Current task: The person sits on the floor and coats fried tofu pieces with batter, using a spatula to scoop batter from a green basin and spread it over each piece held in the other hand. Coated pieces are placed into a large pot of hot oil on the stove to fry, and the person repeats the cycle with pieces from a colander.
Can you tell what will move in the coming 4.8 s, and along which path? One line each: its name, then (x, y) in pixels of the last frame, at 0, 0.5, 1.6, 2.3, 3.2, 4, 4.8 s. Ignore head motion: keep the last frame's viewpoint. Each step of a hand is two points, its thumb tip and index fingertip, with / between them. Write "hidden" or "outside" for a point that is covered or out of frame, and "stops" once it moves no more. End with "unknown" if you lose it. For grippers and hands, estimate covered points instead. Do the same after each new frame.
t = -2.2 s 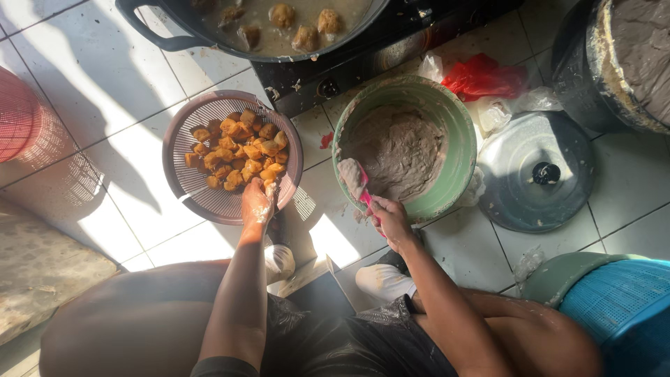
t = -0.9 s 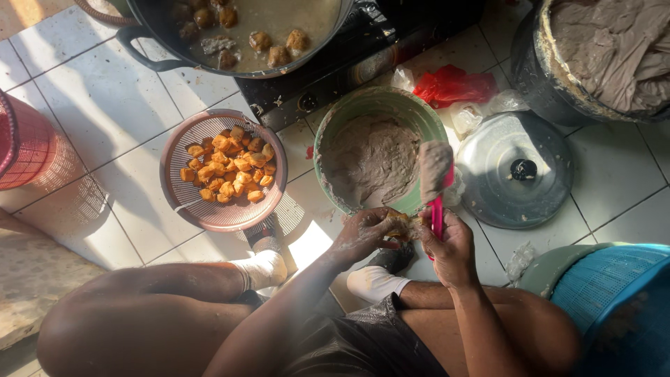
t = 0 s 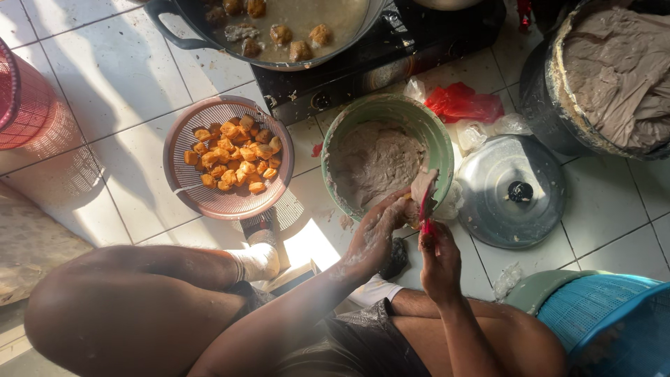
pink spatula: (426, 207) (445, 217) (412, 214) (390, 216) (392, 201) (426, 195) (370, 180)
fried tofu piece: (410, 205) (392, 170) (386, 193) (367, 174) (363, 177) (325, 122) hidden
left hand: (400, 201)/(415, 187) (370, 180)/(387, 160) (386, 216)/(388, 179) (367, 193)/(358, 158) (369, 198)/(358, 165) (335, 135)/(330, 106) (252, 167)/(228, 148)
right hand: (423, 234)/(417, 230) (439, 229)/(438, 219) (415, 241)/(402, 235) (409, 240)/(403, 228) (400, 233)/(381, 227) (430, 223)/(414, 218) (383, 192)/(385, 185)

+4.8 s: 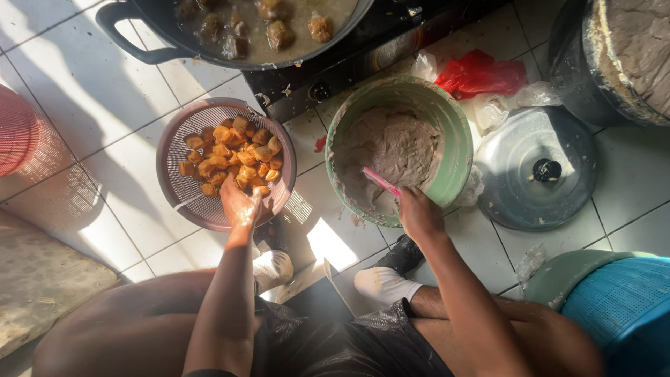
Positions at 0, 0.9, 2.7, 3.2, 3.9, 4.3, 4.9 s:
pink spatula: (387, 185) (357, 196) (436, 218) (452, 215) (443, 227) (443, 227) (455, 238)
fried tofu piece: hidden hidden (288, 180) (418, 246) (395, 212) (431, 230) (426, 229)
left hand: (257, 182)/(229, 165) (240, 179)/(228, 169) (284, 168)/(296, 165) (420, 251)/(419, 239) (402, 213)/(399, 217) (423, 242)/(431, 210) (422, 260)/(425, 212)
right hand: (403, 198)/(403, 189) (362, 208)/(355, 210) (426, 248)/(420, 245) (423, 256)/(431, 245) (448, 252)/(424, 247) (450, 255)/(438, 247) (465, 263)/(453, 255)

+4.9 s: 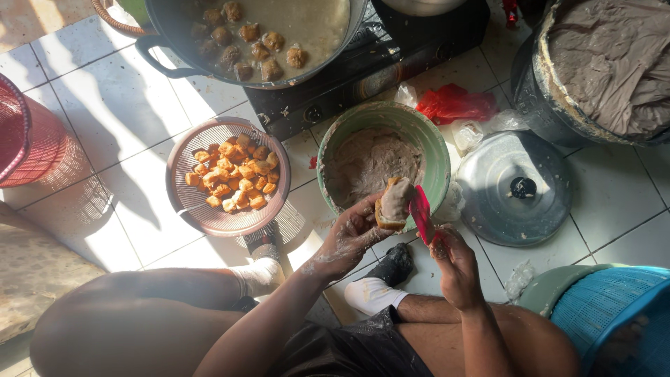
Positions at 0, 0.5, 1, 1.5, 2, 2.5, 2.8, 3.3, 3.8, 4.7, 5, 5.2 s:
pink spatula: (424, 222) (403, 239) (428, 236) (402, 236) (397, 221) (402, 207) (379, 244) (424, 211) (369, 191) (339, 163) (347, 147) (367, 148)
fried tofu piece: (394, 205) (386, 203) (381, 206) (370, 214) (353, 182) (361, 196) (350, 175) (210, 25) hidden hidden hidden hidden
left hand: (389, 230)/(393, 193) (386, 223)/(383, 196) (386, 222)/(383, 196) (383, 230)/(376, 201) (363, 200)/(352, 171) (364, 210)/(363, 184) (358, 193)/(350, 170) (232, 36)/(212, 17) (243, 197)/(226, 183) (239, 180)/(231, 176) (242, 186)/(233, 180) (252, 198)/(241, 193)
right hand: (434, 242)/(424, 239) (422, 251)/(417, 239) (437, 252)/(434, 243) (421, 254)/(416, 242) (409, 245)/(400, 239) (415, 233)/(409, 227) (391, 251)/(374, 255) (423, 230)/(411, 225) (385, 207)/(384, 198) (336, 164)/(332, 161) (347, 156)/(342, 156) (369, 162)/(364, 162)

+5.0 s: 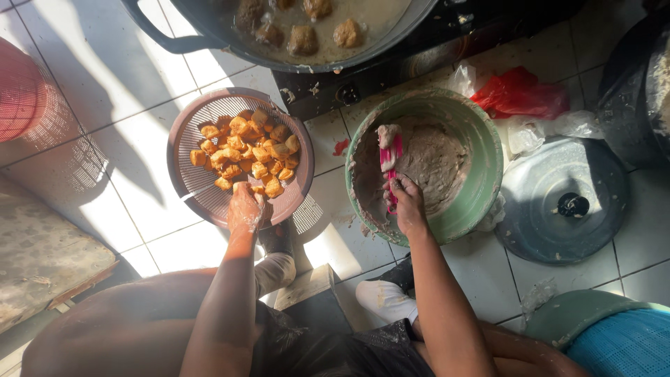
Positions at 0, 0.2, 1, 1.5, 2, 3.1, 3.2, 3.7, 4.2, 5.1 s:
pink spatula: (390, 161) (414, 166) (412, 191) (406, 178) (477, 244) (489, 293) (504, 285) (505, 308) (488, 319) (548, 280)
fried tofu piece: hidden hidden hidden hidden (404, 241) (462, 291) (463, 293) (457, 301) (433, 298) (350, 202)
left hand: (260, 189)/(249, 180) (270, 203)/(258, 195) (266, 191)/(251, 191) (266, 197)/(250, 188) (401, 238)/(404, 229) (464, 326)/(467, 257) (456, 333)/(464, 257) (453, 337)/(455, 273) (448, 309)/(463, 285) (371, 209)/(352, 158)
right hand: (389, 173)/(382, 170) (415, 184)/(408, 182) (409, 196)/(403, 194) (412, 193)/(406, 189) (450, 280)/(462, 270) (495, 314)/(490, 298) (514, 316)/(511, 301) (515, 335)/(511, 316) (514, 354)/(513, 334) (543, 303)/(514, 296)

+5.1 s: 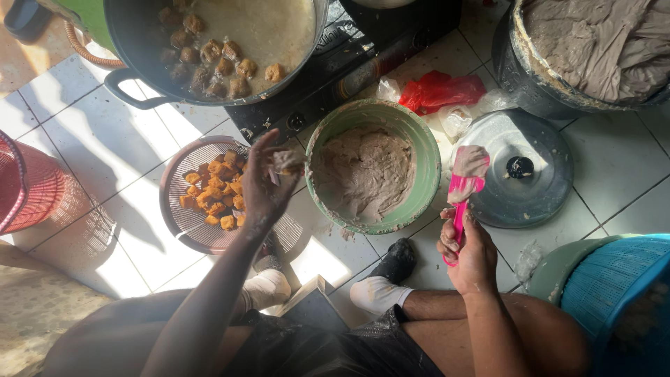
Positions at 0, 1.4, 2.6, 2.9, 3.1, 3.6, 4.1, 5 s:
pink spatula: (463, 194) (344, 208) (358, 189) (349, 207) (354, 203) (366, 201) (385, 195) (379, 198)
fried tofu piece: hidden hidden hidden hidden hidden hidden (366, 225) (351, 183)
left hand: (303, 167)/(276, 129) (233, 197)/(218, 183) (252, 211)/(233, 203) (250, 213)/(242, 211) (244, 208)/(236, 209) (315, 198)/(320, 197) (364, 226)/(370, 223) (340, 188)/(344, 188)
right hand: (465, 213)/(444, 216) (354, 212)/(350, 208) (370, 202)/(369, 195) (362, 215)/(359, 209) (364, 218)/(361, 220) (350, 235)/(360, 221) (368, 233)/(372, 220) (388, 222)/(369, 223)

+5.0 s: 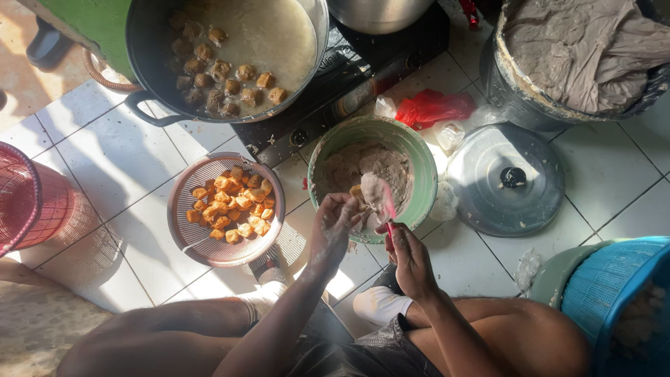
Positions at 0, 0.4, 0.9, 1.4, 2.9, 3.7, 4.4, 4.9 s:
pink spatula: (387, 209) (398, 218) (402, 216) (393, 234) (376, 234) (428, 196) (422, 181) (381, 188)
fried tofu piece: (361, 196) (360, 195) (363, 203) (349, 213) (343, 220) (268, 109) hidden hidden
left hand: (351, 201)/(355, 201) (351, 202)/(363, 185) (359, 225)/(362, 192) (354, 230)/(345, 202) (357, 226)/(327, 169) (280, 115)/(255, 71) (276, 49)/outside (207, 141)/(163, 133)
right hand: (397, 232)/(378, 234) (408, 228)/(404, 222) (413, 229)/(408, 222) (406, 243)/(400, 239) (391, 244)/(380, 249) (431, 205)/(419, 205) (426, 189)/(414, 194) (391, 200)/(391, 195)

